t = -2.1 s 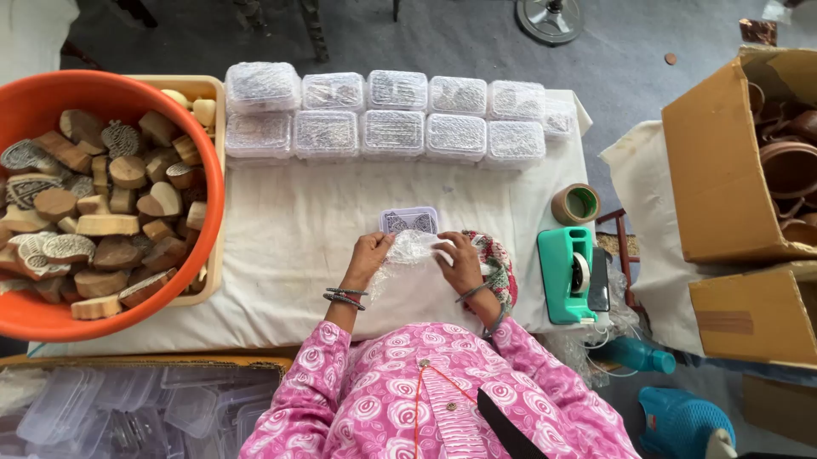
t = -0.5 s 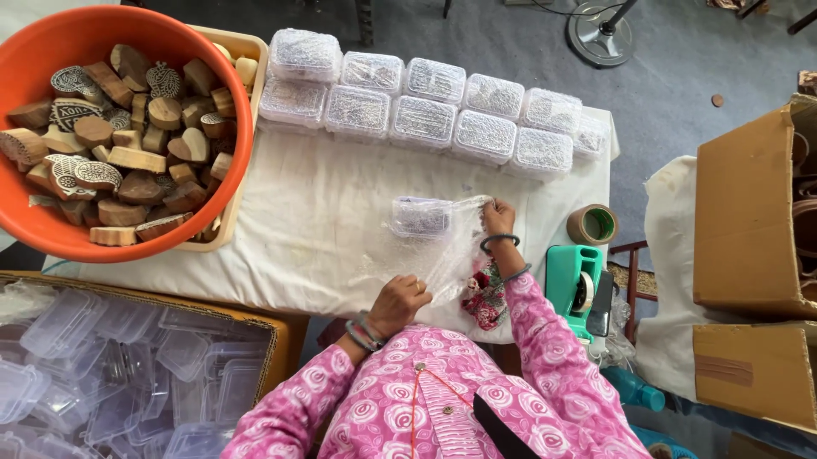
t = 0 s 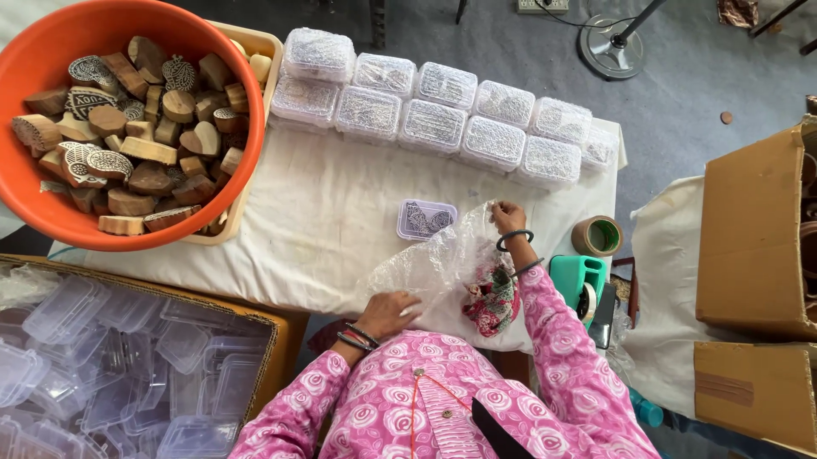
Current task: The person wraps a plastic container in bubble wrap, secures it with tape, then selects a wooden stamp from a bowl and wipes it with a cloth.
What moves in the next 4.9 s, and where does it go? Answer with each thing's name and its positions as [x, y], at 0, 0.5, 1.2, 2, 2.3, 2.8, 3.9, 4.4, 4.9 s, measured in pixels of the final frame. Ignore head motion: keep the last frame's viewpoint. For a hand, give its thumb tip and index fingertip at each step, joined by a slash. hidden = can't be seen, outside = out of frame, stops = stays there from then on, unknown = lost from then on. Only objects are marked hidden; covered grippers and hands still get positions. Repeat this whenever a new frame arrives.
clear bubble wrap sheet: [431, 265] [431, 262] [437, 233] [438, 238] [440, 244] [432, 244] [420, 263] [429, 242] [419, 240]
left hand: [418, 319]/[417, 306] [400, 246]/[406, 231] [392, 199]/[390, 212] [394, 245]/[409, 218] [378, 263]/[375, 261] [392, 224]/[425, 222] [393, 236]/[399, 234] [395, 235]/[404, 220] [386, 248]/[390, 235]
right hand: [493, 203]/[489, 208] [469, 215]/[472, 215] [496, 204]/[477, 203] [478, 246]/[473, 224] [499, 258]/[490, 230] [497, 261]/[484, 255] [451, 237]/[462, 228] [476, 211]/[480, 199] [428, 245]/[435, 216]

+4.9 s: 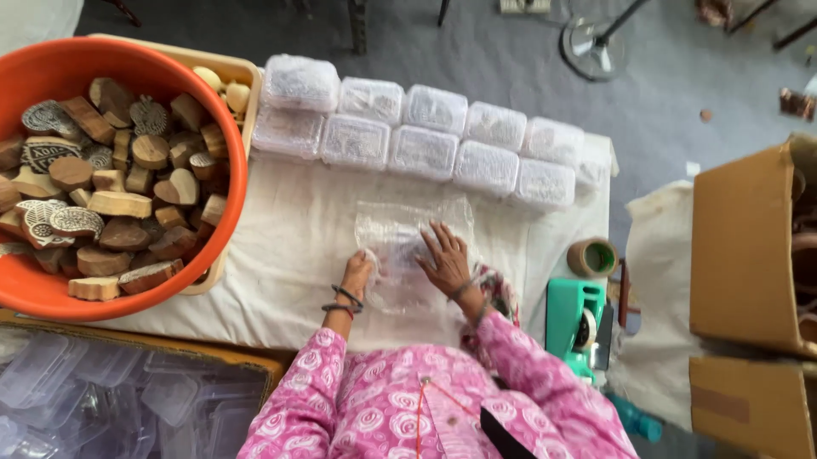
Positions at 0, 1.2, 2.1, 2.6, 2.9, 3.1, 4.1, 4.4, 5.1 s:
clear bubble wrap sheet: [408, 252] [412, 267] [412, 266] [415, 259] [423, 264] [420, 263] [418, 264] [419, 259] [419, 275]
left hand: [374, 261]/[379, 247] [389, 301]/[368, 254] [416, 275]/[408, 233] [417, 274]/[410, 233] [417, 276]/[410, 235] [417, 276]/[410, 234] [406, 282]/[407, 223] [402, 281]/[402, 220] [403, 271]/[391, 226]
right hand: [417, 258]/[423, 229] [450, 301]/[457, 275] [466, 241]/[470, 237] [474, 226]/[464, 229] [489, 231]/[500, 218] [460, 247]/[468, 233] [415, 279]/[434, 228] [433, 269]/[454, 230] [443, 274]/[457, 238]

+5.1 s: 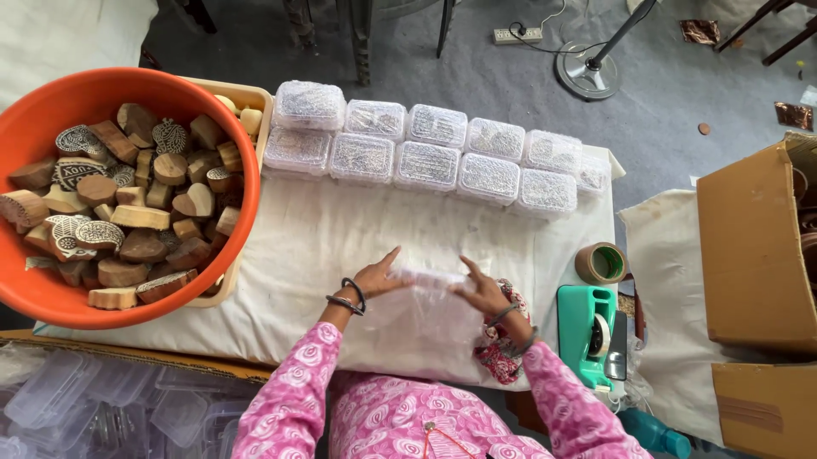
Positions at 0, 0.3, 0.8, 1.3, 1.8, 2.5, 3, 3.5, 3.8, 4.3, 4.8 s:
clear bubble wrap sheet: [426, 293] [423, 282] [431, 276] [435, 283] [434, 277] [437, 278] [437, 279] [443, 282] [446, 288] [439, 293] [438, 294]
clear plastic container with stamps: [426, 280] [426, 269] [429, 272] [429, 272] [433, 269] [432, 271] [434, 272] [433, 268] [435, 268] [441, 273] [442, 271]
red floral cloth: [502, 339] [502, 339] [502, 339] [502, 339] [502, 339] [545, 329] stops
left hand: [410, 289]/[397, 246] [394, 252]/[393, 258] [414, 291]/[393, 252] [374, 278]/[381, 277] [364, 276]/[371, 267] [433, 303]/[440, 269] [444, 297]/[439, 270] [435, 296]/[440, 270] [435, 296]/[442, 270] [421, 295]/[424, 262] [409, 285]/[415, 284]
right hand: [449, 290]/[462, 256] [468, 253]/[469, 261] [470, 306]/[467, 275] [541, 273]/[545, 263] [437, 289]/[438, 260] [550, 323]/[559, 294] [463, 293]/[465, 302] [495, 333]/[494, 334] [478, 320]/[476, 325] [476, 306]/[470, 276] [486, 294]/[480, 289]

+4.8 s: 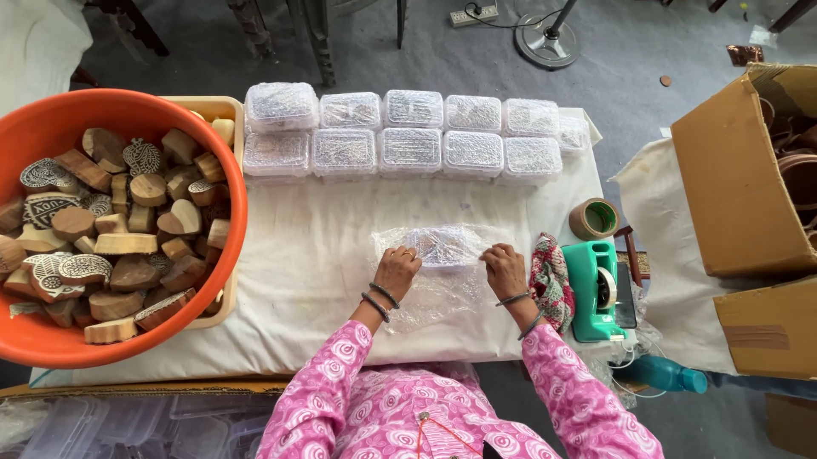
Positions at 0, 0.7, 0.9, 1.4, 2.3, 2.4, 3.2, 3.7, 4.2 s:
clear bubble wrap sheet: [440, 270] [431, 265] [432, 267] [424, 267] [424, 261] [424, 263] [420, 264] stops
clear plastic container with stamps: [440, 247] [430, 246] [431, 244] [432, 249] [424, 243] [424, 245] stops
left hand: [411, 266]/[417, 264] [371, 261]/[355, 226] [388, 262]/[365, 222] [357, 252]/[358, 248] [412, 282]/[410, 250] [426, 282]/[422, 244] [413, 268]/[423, 255] [414, 269]/[420, 261] [381, 264]/[377, 261]
right hand: [487, 262]/[480, 259] [437, 276]/[436, 226] [441, 272]/[438, 220] [447, 274]/[423, 228] [447, 283]/[443, 247] [444, 312]/[438, 277] [436, 274]/[446, 238] [429, 287]/[419, 250] [436, 276]/[424, 251]

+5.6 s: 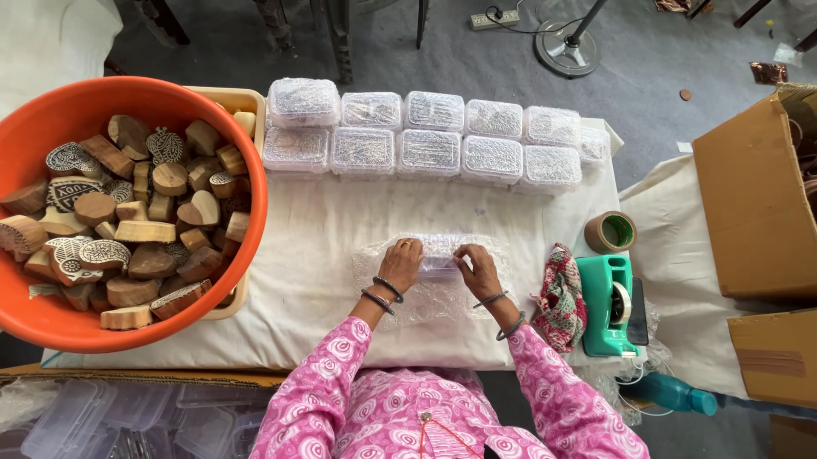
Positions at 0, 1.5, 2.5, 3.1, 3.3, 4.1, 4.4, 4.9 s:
left hand: [422, 260]/[419, 252] [402, 263]/[405, 241] [396, 273]/[399, 272] [379, 264]/[384, 259] [401, 275]/[397, 257] [403, 268]/[406, 266] [408, 278]/[417, 258] [419, 280]/[422, 255]
right hand: [453, 261]/[457, 257] [471, 257]/[469, 253] [480, 273]/[473, 255] [440, 268]/[439, 253] [440, 265]/[438, 255] [465, 272]/[458, 264] [472, 283]/[459, 266] [449, 326]/[449, 297]

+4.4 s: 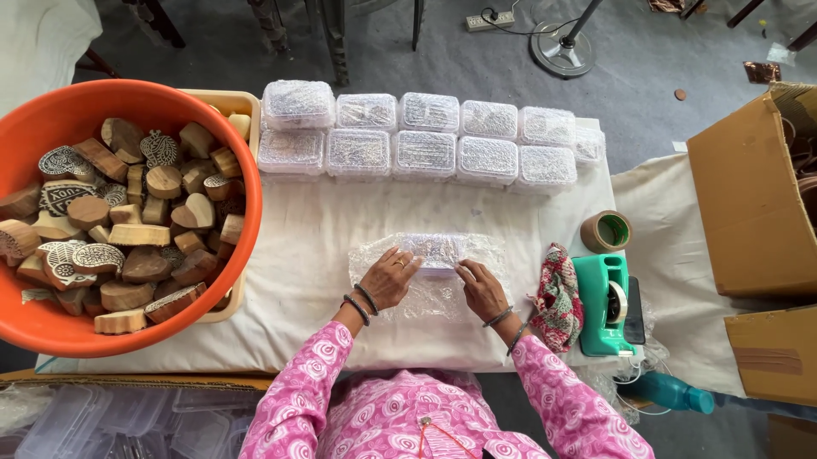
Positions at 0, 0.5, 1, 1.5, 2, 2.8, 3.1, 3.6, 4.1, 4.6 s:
clear bubble wrap sheet: [426, 270] [430, 269] [428, 262] [425, 254] [425, 255] [415, 254] [418, 256] [423, 259] stops
left hand: [405, 279]/[413, 259] [415, 281]/[419, 256] [433, 307]/[419, 257] [412, 252]/[404, 260] [403, 241]/[394, 254] [440, 281]/[436, 251] [433, 276]/[433, 246] [429, 275]/[430, 246] [433, 277]/[424, 239] [429, 279]/[421, 240]
right hand: [468, 284]/[456, 267] [446, 327]/[445, 298] [451, 262]/[451, 257] [448, 244]/[454, 248] [445, 242]/[453, 241] [444, 243]/[454, 242] [484, 234]/[487, 234] [434, 270]/[444, 246] [450, 268]/[466, 246] [424, 248]/[431, 228]

